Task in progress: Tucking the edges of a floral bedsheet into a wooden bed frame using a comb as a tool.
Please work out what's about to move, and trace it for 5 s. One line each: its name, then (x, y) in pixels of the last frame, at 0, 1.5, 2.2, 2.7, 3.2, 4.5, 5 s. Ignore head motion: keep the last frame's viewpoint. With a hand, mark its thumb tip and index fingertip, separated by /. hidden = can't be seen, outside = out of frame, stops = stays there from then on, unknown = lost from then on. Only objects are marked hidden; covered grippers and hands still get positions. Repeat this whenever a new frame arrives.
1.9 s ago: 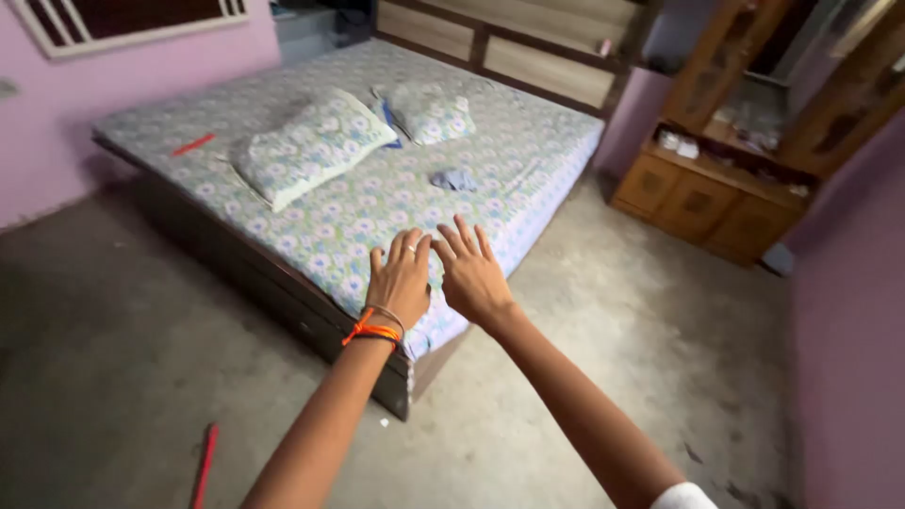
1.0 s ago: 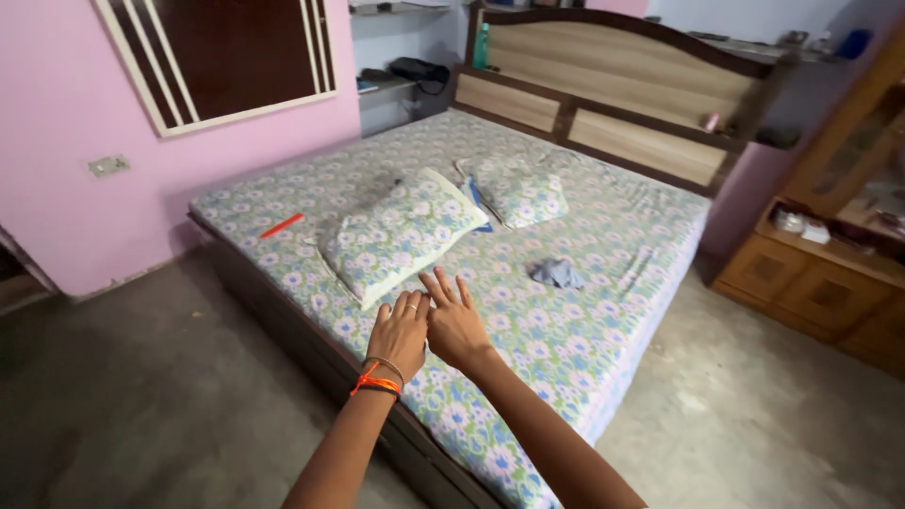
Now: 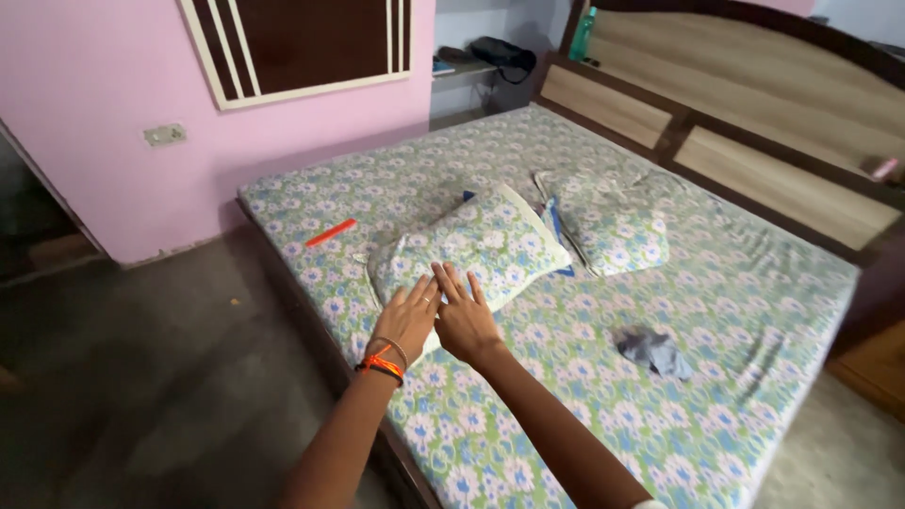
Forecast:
left hand: (419, 320)/(437, 287) (343, 211)/(351, 201) (325, 189)/(332, 182) (331, 173)/(338, 168) (322, 157)/(331, 155) (309, 168)/(322, 163) (303, 205)/(317, 201)
right hand: (438, 321)/(437, 286) (345, 197)/(353, 198) (328, 173)/(334, 170) (336, 153)/(340, 151) (327, 145)/(333, 143) (317, 165)/(330, 157) (325, 229)/(348, 220)

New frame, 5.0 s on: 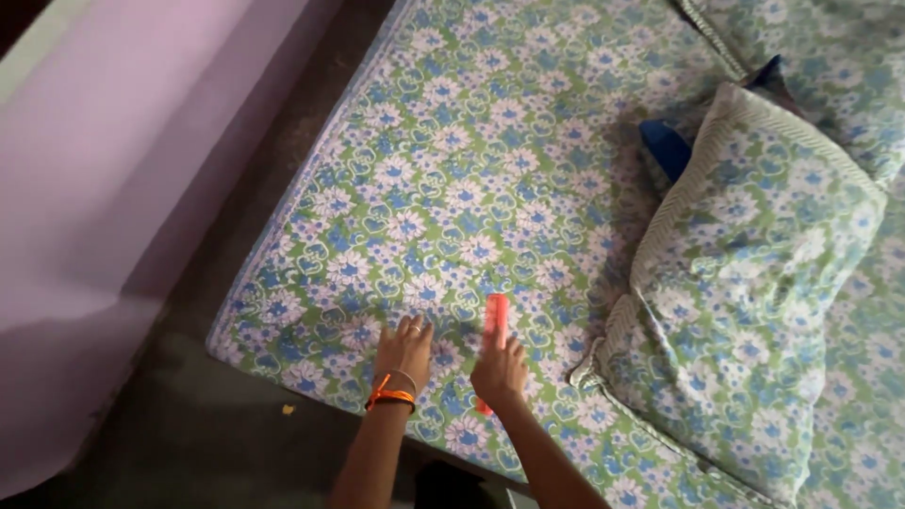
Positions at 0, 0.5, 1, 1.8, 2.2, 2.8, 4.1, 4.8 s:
orange-red plastic comb: (492, 346) (516, 307) (527, 278) (557, 257) (467, 255) (341, 283) (460, 261) (460, 261)
green floral bedsheet: (544, 212) (544, 212) (544, 212) (544, 212) (544, 212) (544, 212) (544, 212) (354, 171)
left hand: (420, 355)/(429, 322) (444, 353)/(454, 317) (445, 336)/(449, 301) (415, 330)/(406, 284) (405, 330)/(398, 288) (307, 309)/(295, 269) (296, 313)/(281, 275) (288, 304)/(279, 277)
right hand: (487, 367)/(501, 318) (513, 321)/(515, 314) (519, 301)/(529, 280) (552, 276)/(561, 256) (460, 260)/(474, 249) (348, 295)/(345, 278) (252, 234)/(267, 206) (226, 239)/(245, 242)

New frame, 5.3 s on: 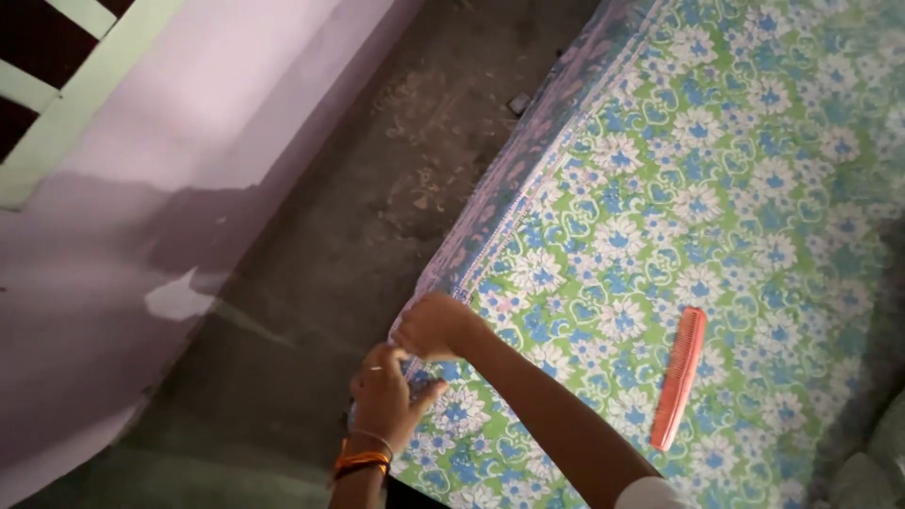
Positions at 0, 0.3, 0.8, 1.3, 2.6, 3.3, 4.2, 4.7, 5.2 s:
green floral bedsheet: (665, 269) (666, 258) (664, 240) (668, 232) (653, 227) (655, 222) (665, 274) (657, 282) (652, 279)
left hand: (444, 386)/(403, 352) (433, 375)/(409, 354) (419, 371)/(407, 357) (377, 364)/(377, 355) (375, 374)/(375, 372) (382, 363)/(377, 368) (425, 298)/(426, 294) (430, 301)/(424, 307) (425, 299)/(412, 294)
right hand: (404, 351)/(422, 341) (391, 349)/(420, 349) (388, 358)/(413, 344) (377, 366)/(394, 338) (380, 359)/(393, 344) (386, 358)/(394, 347) (425, 274)/(427, 261) (439, 262)/(448, 230) (438, 262)/(440, 251)

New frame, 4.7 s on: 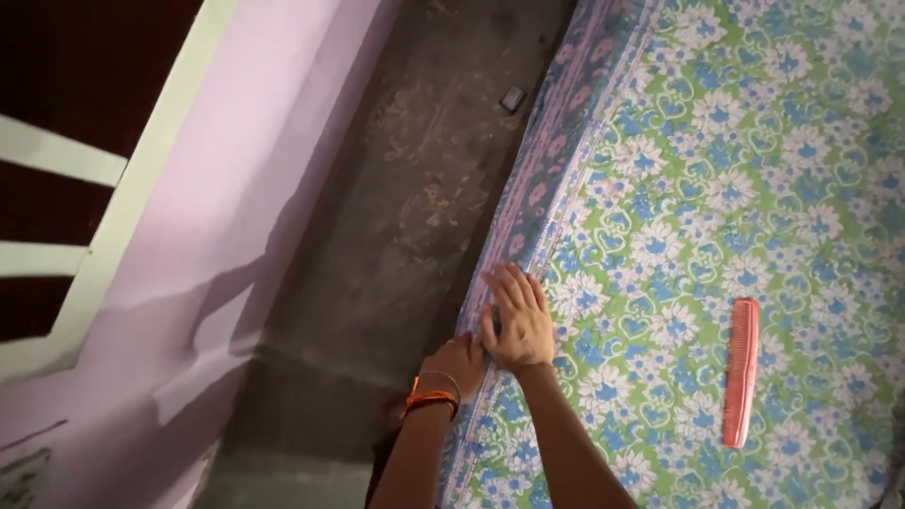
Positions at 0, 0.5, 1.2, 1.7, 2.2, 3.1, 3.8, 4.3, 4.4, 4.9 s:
green floral bedsheet: (693, 262) (692, 246) (717, 263) (721, 270) (745, 276) (746, 226) (767, 185) (760, 187) (768, 181) (780, 134)
left hand: (478, 338)/(471, 342) (473, 337)/(457, 331) (556, 243)/(518, 247) (543, 242)/(521, 244) (534, 244)/(515, 247) (582, 107)/(548, 113) (590, 97)/(568, 105) (576, 55)/(543, 79) (596, 46)/(557, 69) (622, 35)/(596, 43)
right hand: (487, 307)/(489, 272) (485, 306)/(483, 292) (482, 310)/(488, 294) (486, 308)/(491, 286) (520, 280)/(523, 263) (504, 176)/(519, 157) (630, 97)/(692, 86) (562, 119)/(565, 94) (551, 121)/(540, 106) (707, 86)/(757, 81)

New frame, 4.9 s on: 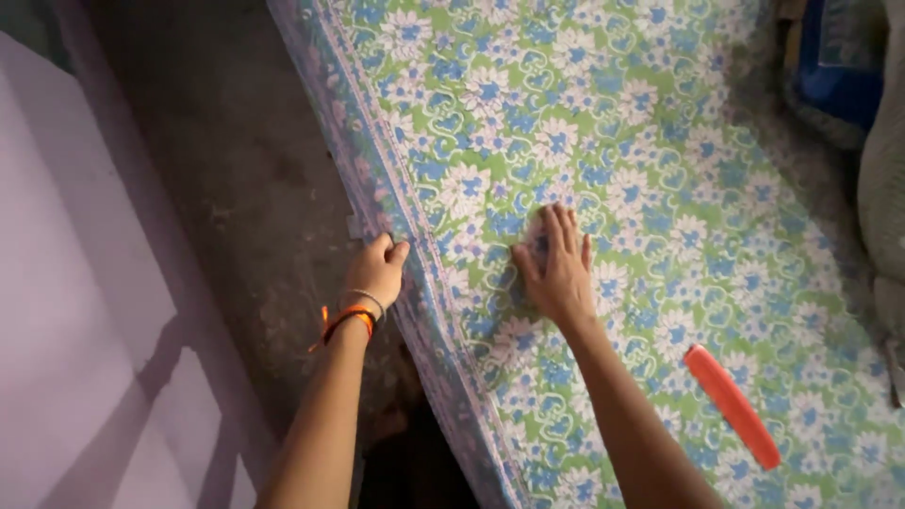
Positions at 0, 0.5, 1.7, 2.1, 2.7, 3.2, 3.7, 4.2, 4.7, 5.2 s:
green floral bedsheet: (608, 247) (607, 199) (581, 149) (573, 140) (567, 113) (551, 78) (540, 71) (547, 70) (539, 57) (534, 39)
left hand: (407, 244)/(392, 258) (394, 248)/(381, 266) (333, 181)/(336, 205) (365, 122)/(342, 145) (347, 118)/(341, 127) (340, 111)/(329, 129) (367, 55)/(386, 26) (364, 66)/(368, 24) (365, 81)/(370, 50) (368, 88)/(370, 58)
right hand: (516, 248)/(551, 206) (449, 202)/(478, 160) (427, 133)/(472, 91) (383, 197)/(376, 173) (482, 90)/(520, 63) (471, 98)/(482, 65) (412, 45)/(449, 16) (490, 59)/(499, 28) (394, 73)/(430, 30) (374, 78)/(402, 31)

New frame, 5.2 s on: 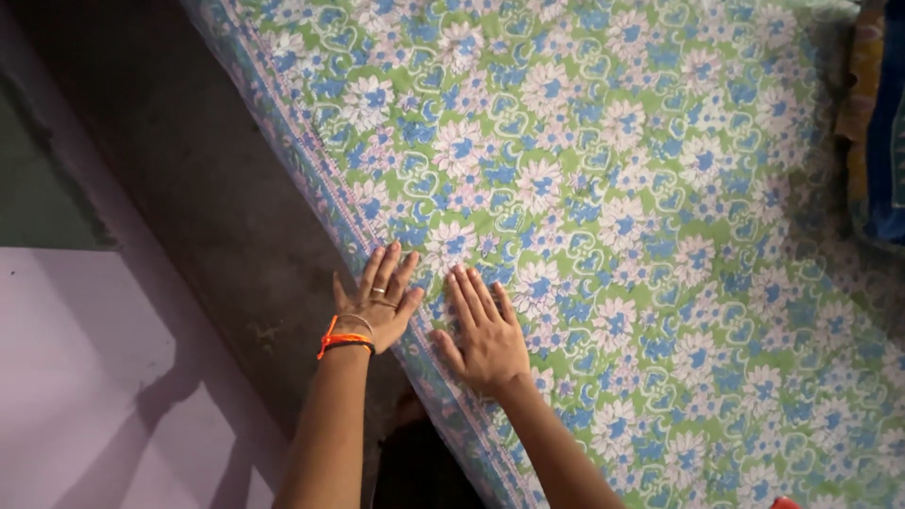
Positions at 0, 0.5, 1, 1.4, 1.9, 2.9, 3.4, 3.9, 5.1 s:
green floral bedsheet: (587, 247) (581, 228) (582, 210) (563, 191) (562, 152) (528, 109) (512, 73) (496, 70) (496, 42)
left hand: (418, 295)/(413, 255) (418, 300)/(412, 258) (406, 292)/(415, 251) (379, 195)/(383, 149) (340, 176)/(320, 121) (334, 112)/(324, 67) (314, 90)/(305, 59) (298, 70)/(297, 65) (377, 108)/(360, 35)
right hand: (435, 333)/(454, 274) (437, 332)/(456, 274) (410, 339)/(423, 283) (542, 167)/(585, 128) (346, 275)/(360, 214) (348, 117)/(392, 74) (428, 73)/(471, 37) (294, 154)/(285, 114) (421, 30)/outside

